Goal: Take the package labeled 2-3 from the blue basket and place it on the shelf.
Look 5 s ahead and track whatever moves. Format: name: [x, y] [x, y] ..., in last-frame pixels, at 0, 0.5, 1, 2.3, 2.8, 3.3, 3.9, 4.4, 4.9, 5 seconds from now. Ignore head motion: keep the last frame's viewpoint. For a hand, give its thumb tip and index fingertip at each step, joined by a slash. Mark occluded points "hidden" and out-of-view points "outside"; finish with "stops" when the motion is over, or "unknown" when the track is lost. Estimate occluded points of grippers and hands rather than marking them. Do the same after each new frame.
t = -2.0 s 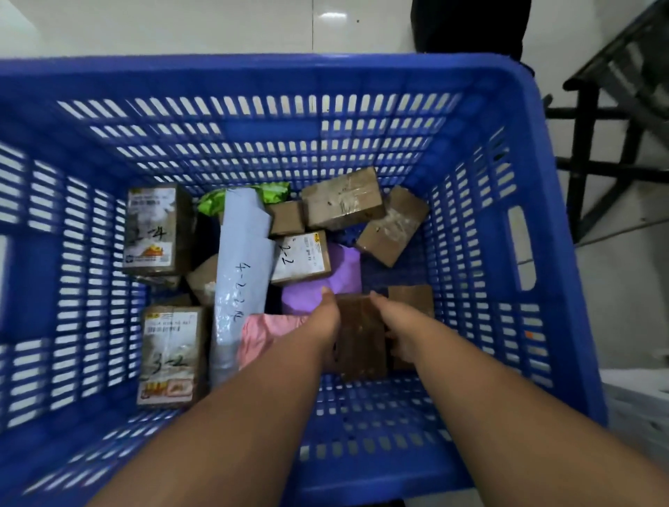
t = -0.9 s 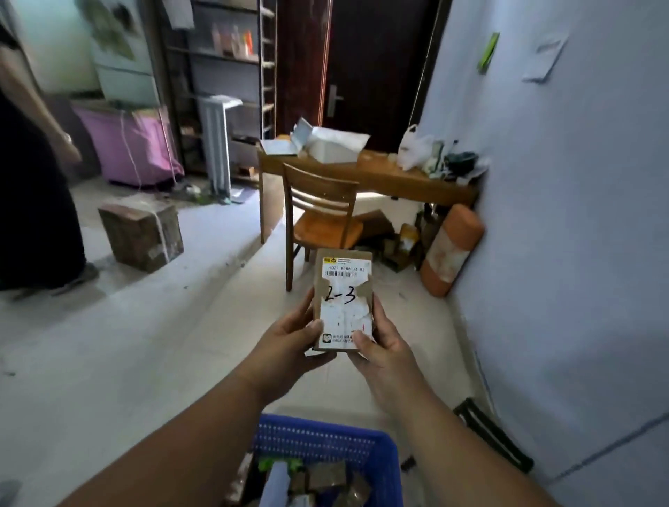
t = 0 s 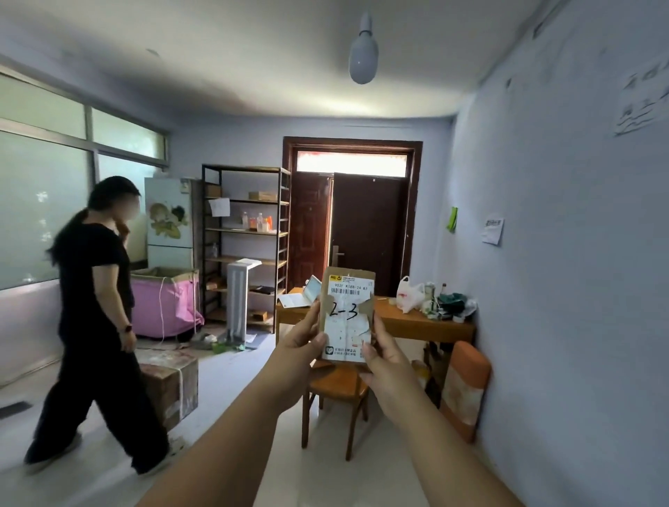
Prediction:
brown cardboard box labeled 2-3: [347, 316] [353, 313] [532, 315] hidden hidden hidden hidden hidden hidden hidden
left hand: [327, 335]/[328, 299] [332, 335]/[330, 301] [499, 338]/[496, 300] unknown
right hand: [359, 345]/[371, 310] [365, 343]/[377, 308] [554, 356]/[567, 316] unknown

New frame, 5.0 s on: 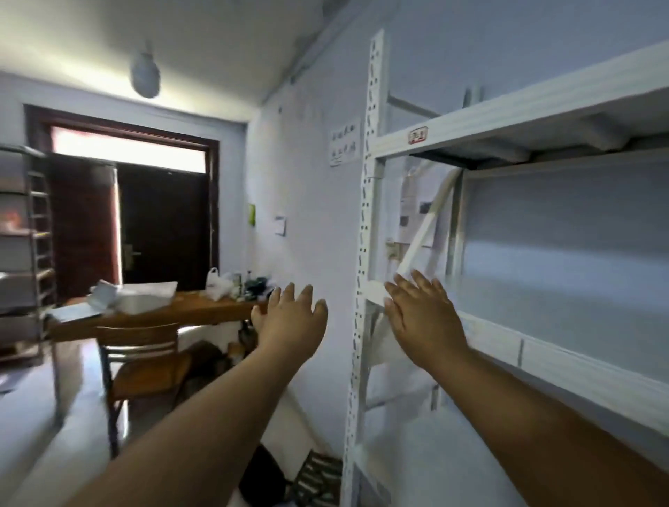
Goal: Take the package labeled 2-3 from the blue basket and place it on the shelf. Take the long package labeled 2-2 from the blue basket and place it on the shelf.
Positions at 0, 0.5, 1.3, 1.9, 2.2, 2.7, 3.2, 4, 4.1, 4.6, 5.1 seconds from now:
long pale grey mailer labeled 2-2: hidden hidden outside outside outside outside [155, 423] [158, 337] [152, 336] [156, 309] [166, 306]
left hand: [321, 298]/[313, 283] [106, 362]/[98, 362] [99, 467]/[85, 470] outside outside outside [134, 414]/[135, 410] [112, 376]/[112, 378] [118, 369]/[115, 376] [128, 351]/[128, 348] [153, 341]/[145, 351]
right hand: [387, 296]/[386, 283] [198, 337]/[206, 324] [184, 424]/[186, 418] outside outside outside [166, 426]/[167, 414] [192, 314]/[187, 307] [182, 306]/[180, 296] [179, 282]/[178, 283] [182, 275]/[183, 278]

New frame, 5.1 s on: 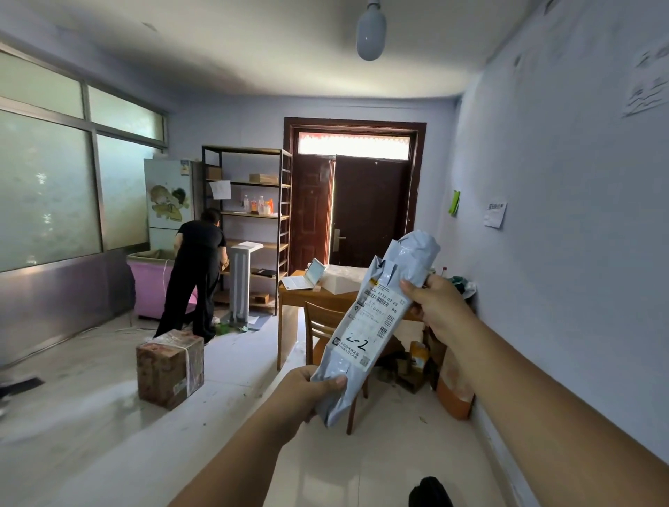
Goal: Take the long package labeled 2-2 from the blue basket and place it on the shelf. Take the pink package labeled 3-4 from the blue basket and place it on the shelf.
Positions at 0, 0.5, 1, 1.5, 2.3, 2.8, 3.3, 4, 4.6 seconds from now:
long pale grey mailer labeled 2-2: [373, 323] [406, 314] [559, 307] outside hidden hidden hidden hidden hidden
left hand: [353, 380]/[342, 378] [384, 374]/[382, 373] [522, 373]/[520, 372] outside unknown
right hand: [397, 279]/[397, 283] [427, 269]/[428, 276] [598, 282]/[596, 269] outside unknown

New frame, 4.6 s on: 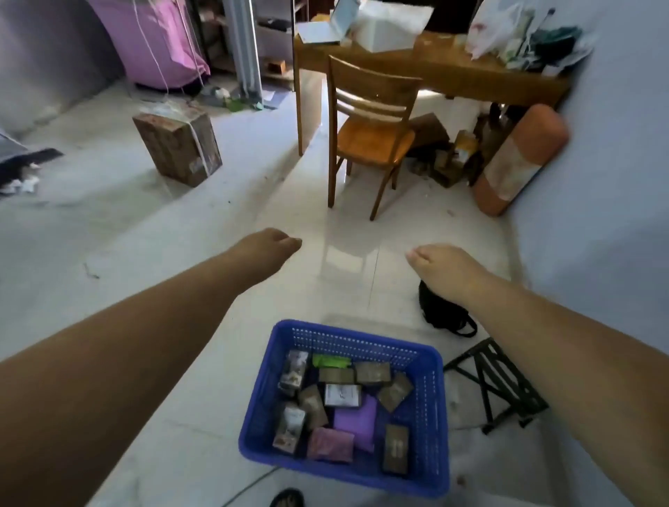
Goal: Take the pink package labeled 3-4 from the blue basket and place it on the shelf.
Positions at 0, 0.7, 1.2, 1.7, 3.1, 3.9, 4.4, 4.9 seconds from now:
pink mailer labeled 3-4: [330, 445] [333, 439] [327, 449] [342, 357] hidden hidden hidden hidden
left hand: [301, 238]/[290, 241] [321, 421]/[325, 429] [322, 425]/[326, 433] [336, 366]/[334, 359] [517, 128]/[521, 132] unknown
right hand: [409, 249]/[415, 274] [352, 440]/[348, 419] [341, 441]/[341, 442] [347, 371]/[347, 372] [657, 112]/[666, 38] unknown

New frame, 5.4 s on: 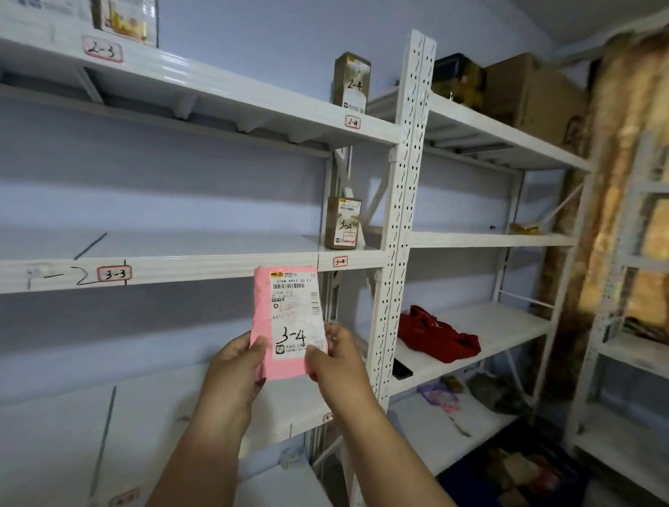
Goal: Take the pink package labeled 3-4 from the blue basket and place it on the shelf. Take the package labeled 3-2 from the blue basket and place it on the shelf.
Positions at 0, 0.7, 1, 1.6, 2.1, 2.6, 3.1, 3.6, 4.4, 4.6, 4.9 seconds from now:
pink mailer labeled 3-4: [289, 322] [316, 232] [317, 239] [317, 243] [318, 244] hidden hidden hidden hidden hidden hidden
left hand: [263, 339]/[273, 328] [300, 237]/[296, 237] [300, 236]/[296, 237] [296, 237]/[285, 233] [94, 340]/[29, 356] unknown
right hand: [310, 353]/[311, 330] [332, 245]/[325, 235] [334, 242]/[327, 238] [328, 235]/[327, 242] [150, 330]/[138, 346] unknown

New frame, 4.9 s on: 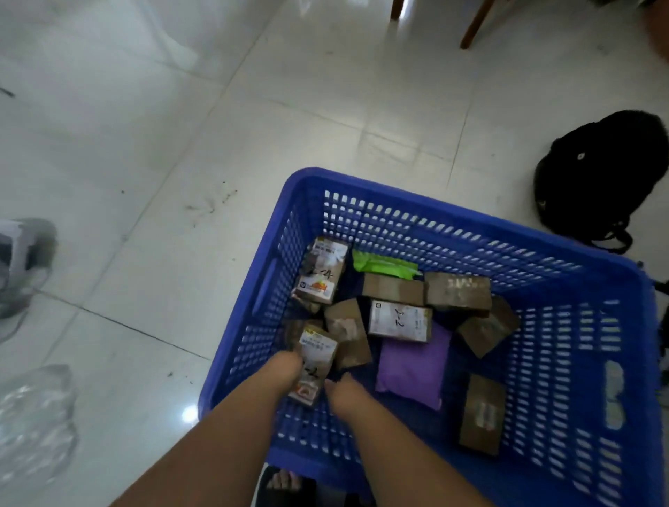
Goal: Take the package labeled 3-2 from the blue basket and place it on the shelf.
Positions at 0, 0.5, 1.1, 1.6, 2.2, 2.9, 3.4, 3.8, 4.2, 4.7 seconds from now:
brown cardboard box labeled 3-2: [313, 365] [332, 344] hidden hidden hidden hidden hidden hidden hidden hidden
left hand: [293, 359]/[289, 360] [302, 356]/[308, 350] unknown
right hand: [328, 382]/[341, 379] [348, 369]/[353, 353] unknown

